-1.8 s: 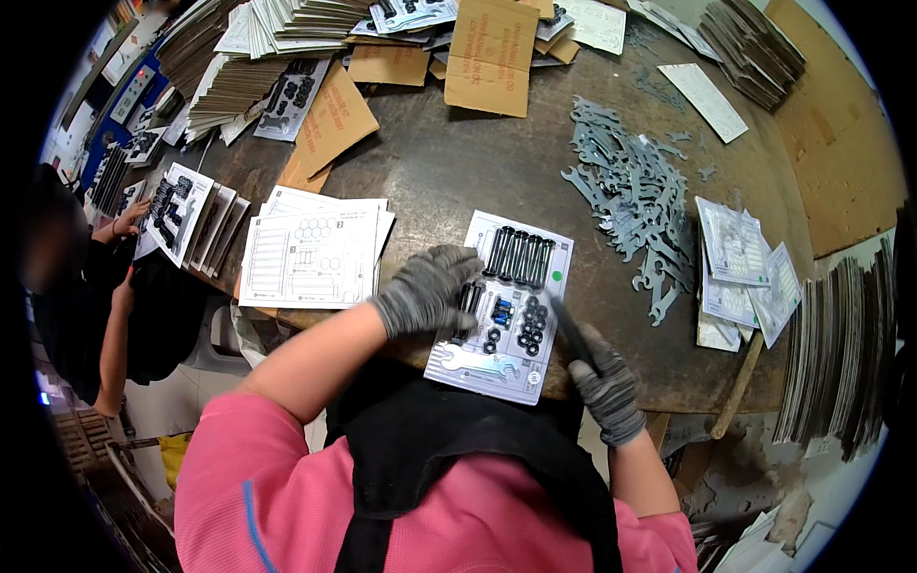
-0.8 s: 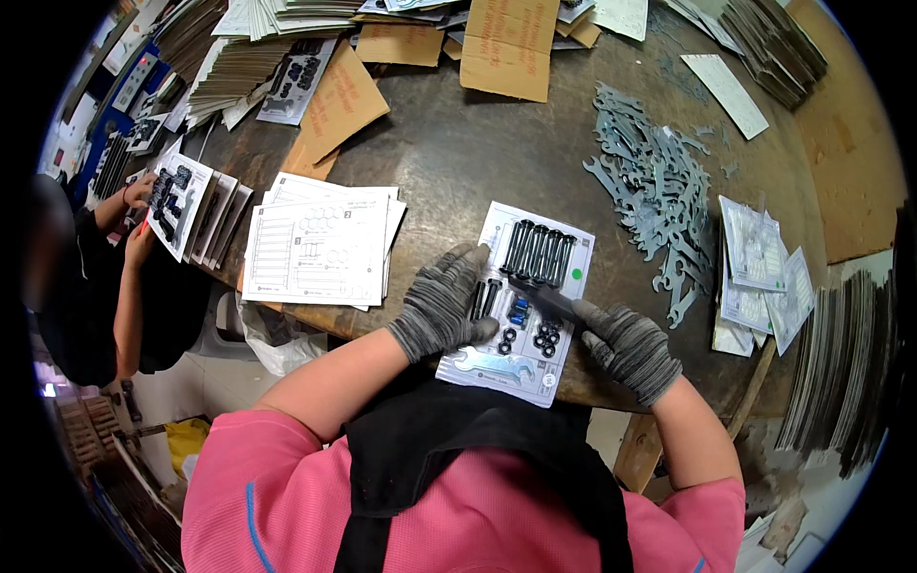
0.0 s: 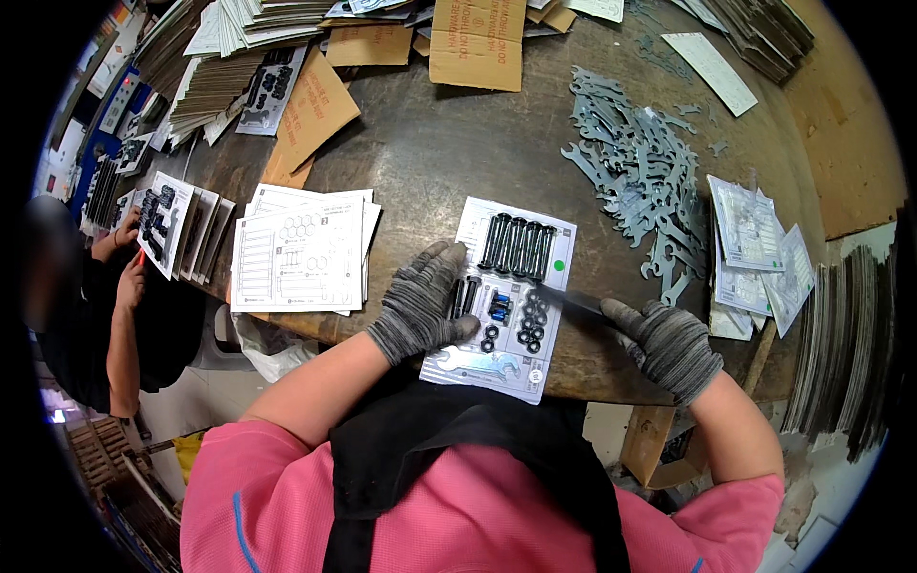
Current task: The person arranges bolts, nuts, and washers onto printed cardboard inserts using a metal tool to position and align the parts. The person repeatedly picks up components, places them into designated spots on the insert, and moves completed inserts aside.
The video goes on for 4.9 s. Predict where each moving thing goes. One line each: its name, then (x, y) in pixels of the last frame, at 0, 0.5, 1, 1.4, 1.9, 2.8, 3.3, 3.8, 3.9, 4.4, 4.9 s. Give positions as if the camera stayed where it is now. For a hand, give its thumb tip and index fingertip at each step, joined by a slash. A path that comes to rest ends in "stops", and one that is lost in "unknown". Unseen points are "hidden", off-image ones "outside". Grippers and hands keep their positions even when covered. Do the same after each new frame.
black-handled knife: (582, 305) (596, 288) (578, 304) (576, 334) (611, 314) (599, 273) (608, 277) (610, 275) (612, 273) (611, 272) (619, 270)
bunch of long black bolts: (517, 246) (517, 246) (517, 246) (517, 246) (515, 247) (484, 178) (338, 242) (249, 247) (260, 242) (261, 248) (262, 268)
left hand: (471, 323)/(454, 250) (476, 319)/(474, 245) (485, 315)/(491, 232) (488, 314)/(490, 232) (493, 302)/(498, 220) (471, 159)/(503, 156) (294, 220)/(353, 189) (267, 246)/(243, 231) (279, 246)/(251, 232) (284, 252)/(255, 234) (261, 299)/(263, 231)
right hand: (622, 337)/(610, 304) (616, 305)/(608, 280) (593, 323)/(585, 302) (596, 351)/(586, 328) (633, 338)/(629, 309) (603, 311)/(617, 275) (614, 308)/(626, 275) (617, 304)/(628, 271) (618, 304)/(630, 271) (619, 303)/(629, 269) (626, 303)/(634, 271)

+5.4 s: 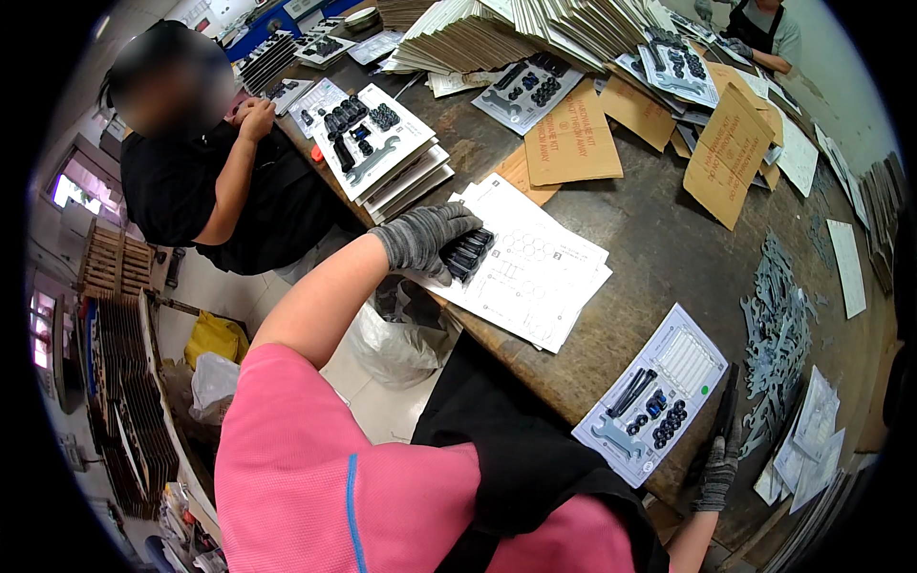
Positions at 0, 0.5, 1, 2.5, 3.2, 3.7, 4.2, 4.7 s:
printed hardware card with green sticker: (653, 397) (653, 397) (661, 394) hidden (662, 365) stops
black-handled knife: (726, 410) (724, 409) (726, 412) (704, 431) (706, 454) (685, 435) (703, 439) (733, 447)
right hand: (719, 438)/(736, 416) (717, 438)/(735, 418) (710, 443)/(728, 422) (710, 461)/(713, 433) (697, 491)/(717, 463) (684, 475)/(694, 445) (711, 480)/(713, 450) (723, 474)/(740, 446)

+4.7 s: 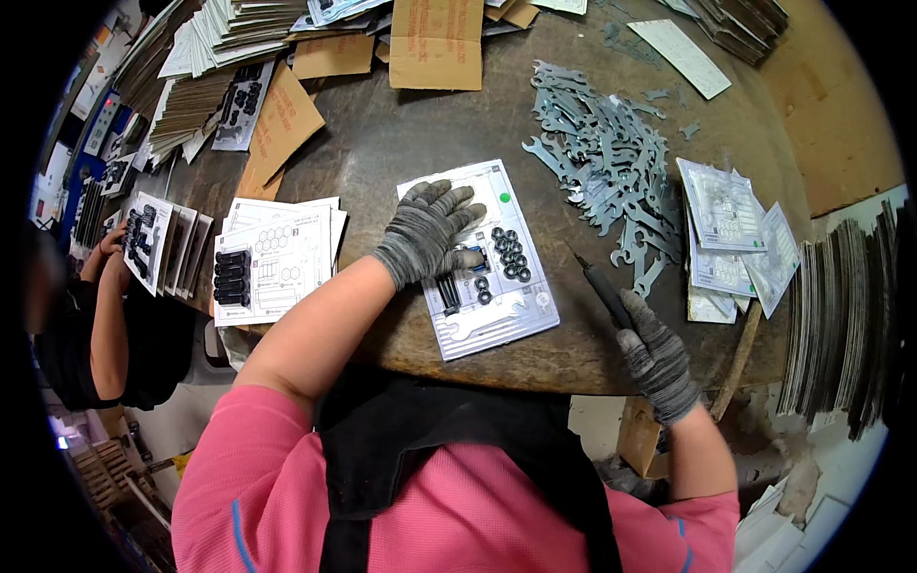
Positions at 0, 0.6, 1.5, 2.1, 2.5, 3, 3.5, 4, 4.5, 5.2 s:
printed hardware card with green sticker: (479, 261) (486, 266) (487, 269) (484, 270) (481, 271) (497, 275) (512, 273) (505, 273) stops
black-handled knife: (609, 299) (546, 295) (518, 272) (565, 273) (578, 278) (527, 305) (503, 321) (528, 306) (558, 316) (521, 329)
cluster of black nuts: (510, 254) (510, 254) (510, 254) (510, 254) (510, 254) (510, 254) (510, 254) (510, 254) (510, 254) (464, 288)
left hand: (475, 256)/(476, 203) (439, 271)/(418, 240) (469, 280)/(454, 222) (467, 281)/(451, 221) (461, 254)/(452, 197) (454, 341)/(451, 321) (456, 244)/(462, 210) (452, 248)/(462, 217) (452, 251)/(461, 215) (462, 292)/(481, 271)
right hand: (618, 334)/(619, 293) (568, 333)/(567, 298) (552, 304)/(534, 267) (610, 305)/(592, 272) (608, 315)/(602, 272) (559, 345)/(552, 306) (548, 357)/(529, 323) (589, 325)/(542, 294) (590, 343)/(578, 305) (539, 368)/(541, 334)

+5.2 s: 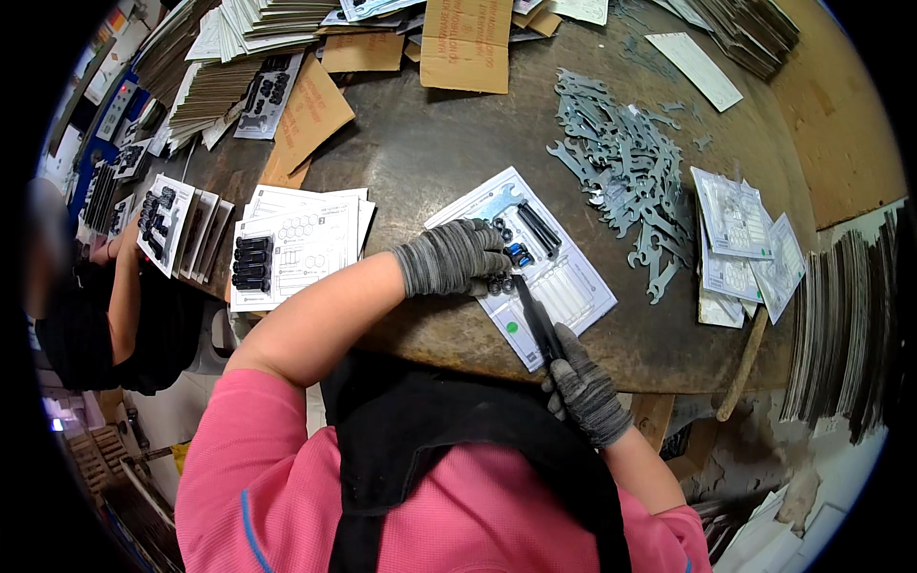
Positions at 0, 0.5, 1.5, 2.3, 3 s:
black-handled knife: (540, 325) (543, 343) (562, 307) (563, 297) (589, 276)
cluster of black nuts: (496, 278) (496, 272) (304, 220) (309, 226) (304, 227)
left hand: (484, 288)/(504, 268) (486, 277)/(503, 254) (313, 224)/(290, 216) (302, 239)/(300, 223) (279, 235)/(273, 211)
right hand: (557, 363)/(559, 330) (558, 382)/(562, 342) (579, 343)/(582, 307) (578, 334)/(580, 300) (591, 318)/(603, 282)

